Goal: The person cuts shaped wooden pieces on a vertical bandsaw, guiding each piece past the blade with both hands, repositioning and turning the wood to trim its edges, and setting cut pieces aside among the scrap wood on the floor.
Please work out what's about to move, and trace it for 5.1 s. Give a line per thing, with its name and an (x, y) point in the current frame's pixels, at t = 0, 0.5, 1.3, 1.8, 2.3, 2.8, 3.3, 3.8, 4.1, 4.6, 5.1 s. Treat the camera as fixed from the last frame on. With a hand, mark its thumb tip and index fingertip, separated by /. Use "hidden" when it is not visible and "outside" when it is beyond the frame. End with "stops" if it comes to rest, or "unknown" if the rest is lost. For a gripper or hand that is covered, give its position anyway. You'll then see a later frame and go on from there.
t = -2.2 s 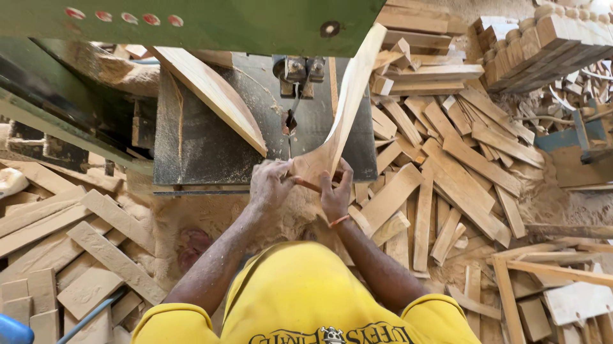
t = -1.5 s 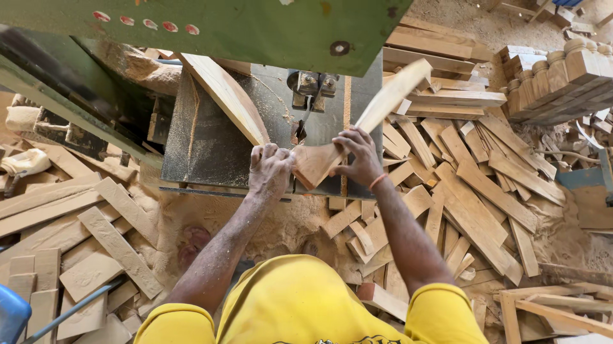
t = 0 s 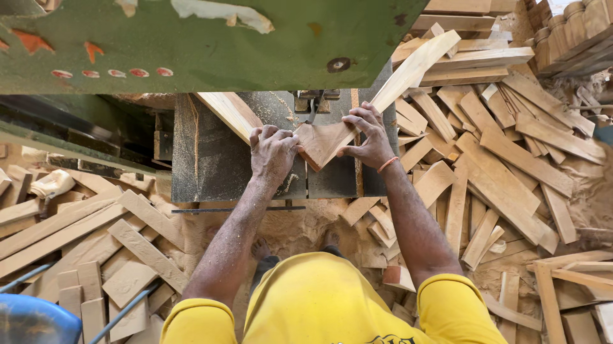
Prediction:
long curved wooden piece with a flared end: (379, 101) (377, 103) (376, 99) (375, 93) (372, 89) (370, 83) (369, 76) (370, 71) (376, 67) (398, 106) (394, 170)
left hand: (301, 149)/(297, 143) (297, 152)/(293, 146) (297, 143)/(291, 140) (295, 137)/(291, 133) (288, 129)/(287, 127) (286, 123)/(284, 120) (282, 116)/(281, 114) (287, 110)/(284, 103) (251, 100)/(250, 97) (264, 241)/(260, 235) (390, 188)/(378, 152)
right hand: (336, 157)/(345, 120) (333, 161)/(340, 124) (330, 154)/(339, 119) (330, 148)/(337, 112) (326, 144)/(335, 105) (323, 136)/(333, 98) (322, 128)/(330, 87) (321, 116)/(329, 78) (321, 104)/(337, 71) (340, 145)/(355, 117) (355, 188)/(363, 167)

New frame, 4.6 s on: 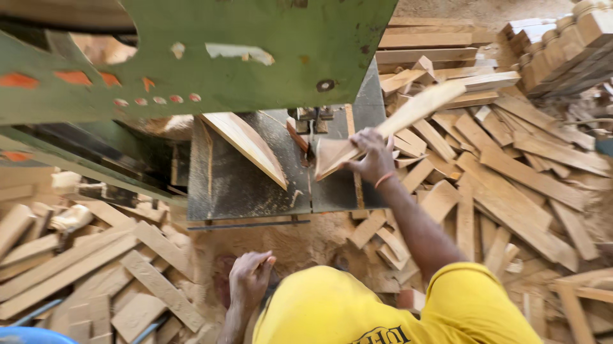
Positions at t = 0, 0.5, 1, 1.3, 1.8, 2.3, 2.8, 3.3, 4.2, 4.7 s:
long curved wooden piece with a flared end: (391, 127) (393, 184) (398, 202) (380, 226) (373, 222) (371, 221) (369, 217) (365, 216) (363, 212) (359, 213)
left hand: (273, 258)/(269, 253) (390, 200)/(375, 168) (387, 208)/(375, 192) (391, 218)/(361, 217) (386, 199)/(359, 205) (385, 198)/(360, 205) (387, 195)/(362, 201) (383, 194)/(359, 199) (379, 190)/(356, 195) (375, 189)/(353, 194)
right hand: (341, 165)/(353, 139) (357, 204)/(363, 184) (496, 217)/(484, 215) (459, 273)/(451, 270) (444, 273)/(436, 267) (449, 268)/(440, 266) (450, 267)/(442, 265) (444, 267)/(436, 264) (437, 267)/(432, 265) (433, 267)/(428, 264)

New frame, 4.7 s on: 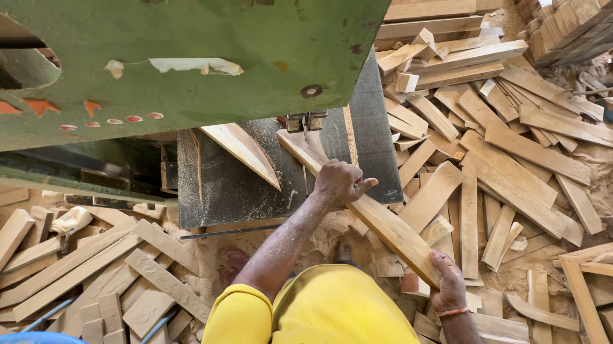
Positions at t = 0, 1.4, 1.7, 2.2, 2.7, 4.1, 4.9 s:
long curved wooden piece with a flared end: (360, 204) (352, 200) (349, 197) (350, 199) (349, 199) (343, 199) (339, 193)
left hand: (376, 181)/(353, 187) (368, 176)/(348, 176) (389, 219)/(361, 210) (390, 221)/(359, 211) (389, 222)/(358, 211) (378, 219)/(355, 207) (369, 212)/(350, 202)
right hand: (437, 255)/(432, 252) (420, 257)/(416, 256) (416, 257)/(412, 257) (410, 262)/(399, 252) (403, 260)/(393, 251) (390, 256)/(383, 248) (379, 251)/(372, 243)

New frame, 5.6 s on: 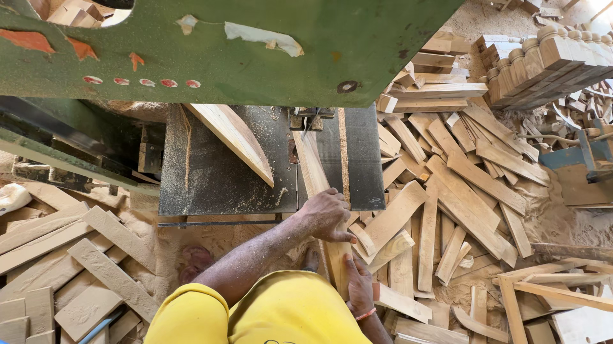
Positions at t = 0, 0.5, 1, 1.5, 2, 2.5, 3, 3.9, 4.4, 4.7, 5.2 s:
long curved wooden piece with a flared end: (323, 205) (321, 204) (319, 204) (316, 204) (313, 206) (314, 204) (313, 203) (311, 200) (310, 197) stops
left hand: (355, 247)/(332, 222) (352, 246)/(331, 221) (349, 243)/(329, 223) (348, 243)/(328, 223) (344, 245)/(322, 226) (346, 242)/(324, 224) (345, 239)/(323, 222) (343, 235)/(322, 219) (340, 232)/(320, 219) (340, 230)/(321, 217) (340, 227)/(319, 214)
right hand: (349, 256)/(341, 250) (345, 255)/(336, 249) (340, 256)/(332, 251) (338, 257)/(330, 249) (332, 260)/(327, 247) (333, 258)/(328, 244) (331, 255)/(325, 243) (329, 253)/(325, 239) (326, 250)/(323, 236) stops

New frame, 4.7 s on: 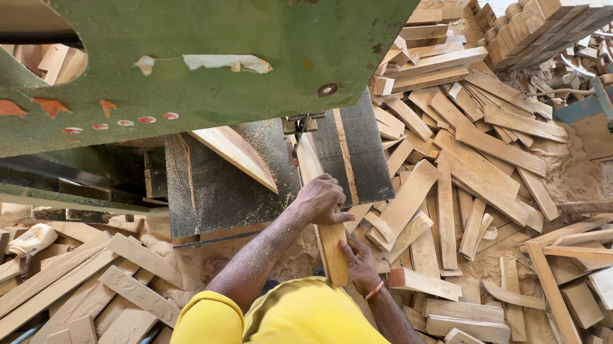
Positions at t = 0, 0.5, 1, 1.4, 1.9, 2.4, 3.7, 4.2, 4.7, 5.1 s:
long curved wooden piece with a flared end: (318, 193) (315, 191) (315, 188) (314, 186) (312, 184) (313, 181) (312, 175) (315, 175) stops
left hand: (353, 222)/(331, 212) (352, 219)/(329, 209) (349, 216)/(328, 207) (349, 215)/(327, 205) (346, 212)/(326, 203) (345, 208)/(326, 200) (343, 199)/(324, 191) (327, 270)/(305, 223) (329, 258)/(308, 217) (331, 261)/(308, 219)
right hand: (341, 242)/(337, 228) (338, 240)/(333, 228) (336, 238)/(333, 225) (335, 236)/(331, 223) (334, 233)/(329, 220) (332, 230)/(328, 218) (328, 222)/(324, 211) (329, 216)/(324, 205) stops

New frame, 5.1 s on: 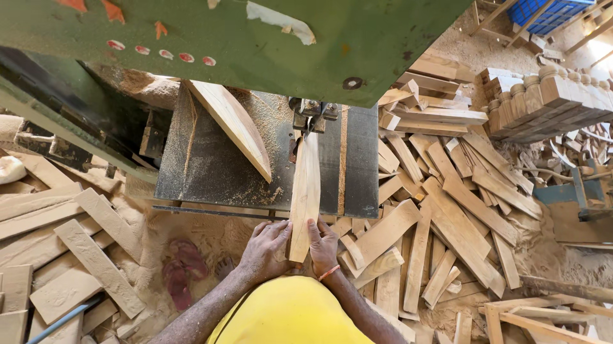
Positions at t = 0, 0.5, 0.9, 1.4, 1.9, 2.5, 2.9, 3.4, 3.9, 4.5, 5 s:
long curved wooden piece with a flared end: (306, 178) (306, 176) (307, 174) (306, 171) (305, 173) (305, 172) (305, 168) (306, 162) (306, 159) (306, 155) (306, 152)
left hand: (299, 270)/(289, 223) (299, 270)/(290, 222) (298, 267)/(289, 220) (298, 262)/(287, 216) (284, 250)/(284, 215) (280, 251)/(284, 214) (283, 246)/(284, 209) (284, 240)/(287, 203) (286, 235)/(287, 199) (289, 227)/(287, 200) (289, 223)/(287, 201)
right hand: (311, 221)/(306, 212) (310, 220)/(307, 210) (309, 217)/(308, 207) (309, 213)/(308, 202) (282, 234)/(318, 211) (284, 229)/(313, 204) (285, 224)/(313, 200) (287, 218)/(317, 195) (288, 213)/(318, 191) (289, 205)/(320, 185) (288, 198)/(318, 180)

